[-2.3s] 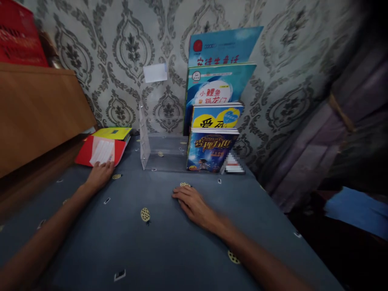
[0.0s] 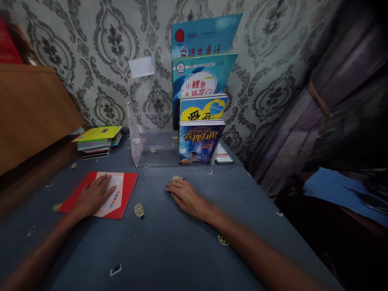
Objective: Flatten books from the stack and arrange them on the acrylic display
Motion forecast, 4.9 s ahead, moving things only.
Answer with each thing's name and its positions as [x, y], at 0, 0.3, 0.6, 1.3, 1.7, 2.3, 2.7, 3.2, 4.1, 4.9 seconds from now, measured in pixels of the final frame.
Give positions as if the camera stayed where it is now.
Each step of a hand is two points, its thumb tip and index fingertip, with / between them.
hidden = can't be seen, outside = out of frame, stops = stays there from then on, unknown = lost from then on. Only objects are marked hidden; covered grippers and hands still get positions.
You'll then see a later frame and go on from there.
red picture book: [101, 193] [102, 193] [103, 193] [115, 205] [129, 217] [148, 226] [173, 228] [188, 218] [194, 214] [197, 212]
right hand: [171, 193]/[164, 193] [172, 193]/[164, 192] [171, 193]/[164, 192] [173, 191]/[166, 188] [174, 190]/[166, 186] [183, 188]/[175, 186] [191, 185]/[183, 183] [196, 180]/[187, 174] [197, 181]/[188, 178] [204, 178]/[197, 173]

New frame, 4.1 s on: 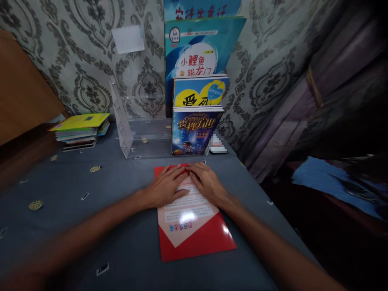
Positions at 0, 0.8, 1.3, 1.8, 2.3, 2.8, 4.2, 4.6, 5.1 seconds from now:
left hand: [189, 192]/[190, 173] [184, 182]/[187, 175] [175, 182]/[179, 173] [174, 181]/[179, 173] [173, 179]/[175, 174] [159, 165]/[163, 162] [178, 180]/[179, 175] [192, 186]/[195, 173] [190, 183]/[193, 174]
right hand: [191, 172]/[181, 169] [198, 169]/[191, 164] [199, 169]/[191, 165] [198, 170]/[191, 165] [198, 173]/[191, 167] [191, 180]/[183, 177] [193, 177]/[189, 167] stops

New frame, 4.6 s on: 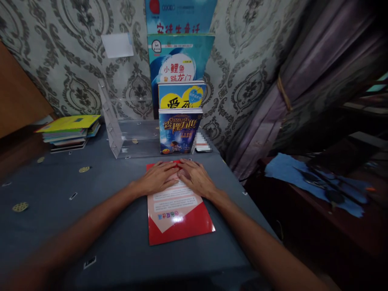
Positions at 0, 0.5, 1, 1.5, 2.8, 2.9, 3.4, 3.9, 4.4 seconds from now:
red picture book: [175, 199] [175, 199] [176, 198] [175, 198] [163, 186] stops
left hand: [177, 181]/[181, 170] [176, 179]/[180, 171] [176, 178]/[179, 171] [175, 178]/[179, 170] [172, 169]/[176, 164] [175, 169]/[179, 163] [176, 169]/[181, 164] [176, 170]/[180, 165] [177, 180]/[182, 178]

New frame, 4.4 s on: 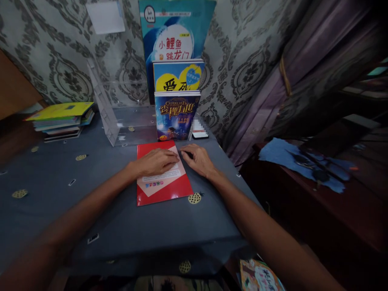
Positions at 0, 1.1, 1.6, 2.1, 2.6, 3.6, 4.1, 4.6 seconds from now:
right hand: [181, 153]/[176, 154] [178, 156]/[174, 156] [178, 158]/[173, 158] [175, 160]/[170, 160] [175, 160]/[171, 161] [157, 180]/[154, 180] [157, 178]/[154, 180] [158, 176]/[155, 178]

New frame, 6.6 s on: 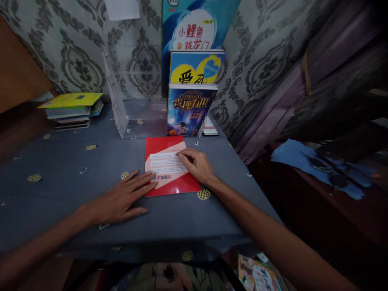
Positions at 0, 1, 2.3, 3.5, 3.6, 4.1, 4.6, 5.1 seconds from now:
red picture book: [169, 164] [178, 212] [164, 144] [165, 170] [165, 172] [165, 175] stops
left hand: [145, 211]/[160, 185] [142, 253]/[162, 245] [137, 128]/[141, 128] [151, 150]/[147, 142] [148, 150]/[147, 144] [147, 153]/[152, 147] stops
right hand: [179, 156]/[175, 157] [196, 237]/[185, 206] [187, 153]/[178, 154] [180, 156]/[179, 155] [180, 157]/[179, 156] [188, 152]/[183, 151] [153, 159]/[150, 151] [154, 160]/[152, 148]

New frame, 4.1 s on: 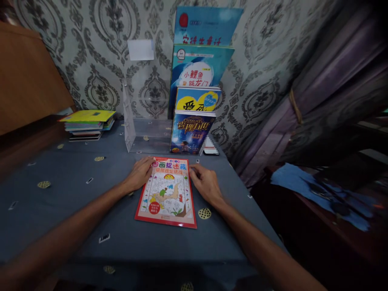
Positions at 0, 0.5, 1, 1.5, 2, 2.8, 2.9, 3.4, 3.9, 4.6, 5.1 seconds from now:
red picture book: [167, 190] [167, 190] [168, 191] [167, 191] [166, 191] [167, 188] [166, 188] [167, 188] [164, 186] [159, 179] [160, 178]
left hand: [152, 167]/[156, 162] [153, 165]/[158, 163] [152, 166]/[158, 161] [153, 165]/[158, 160] [153, 166]/[157, 160] [182, 170]/[187, 168] [184, 171]/[189, 168] [185, 173]/[189, 169] [180, 169]/[185, 166] [174, 163]/[179, 161] [175, 168]/[179, 166]
right hand: [190, 169]/[185, 168] [157, 173]/[154, 165] [157, 175]/[156, 163] [173, 171]/[171, 164] [184, 166]/[179, 162] [191, 157]/[184, 157] [191, 157]/[184, 158] [192, 158]/[186, 164] [186, 160]/[180, 161] [180, 159]/[173, 156] [182, 162]/[175, 160]

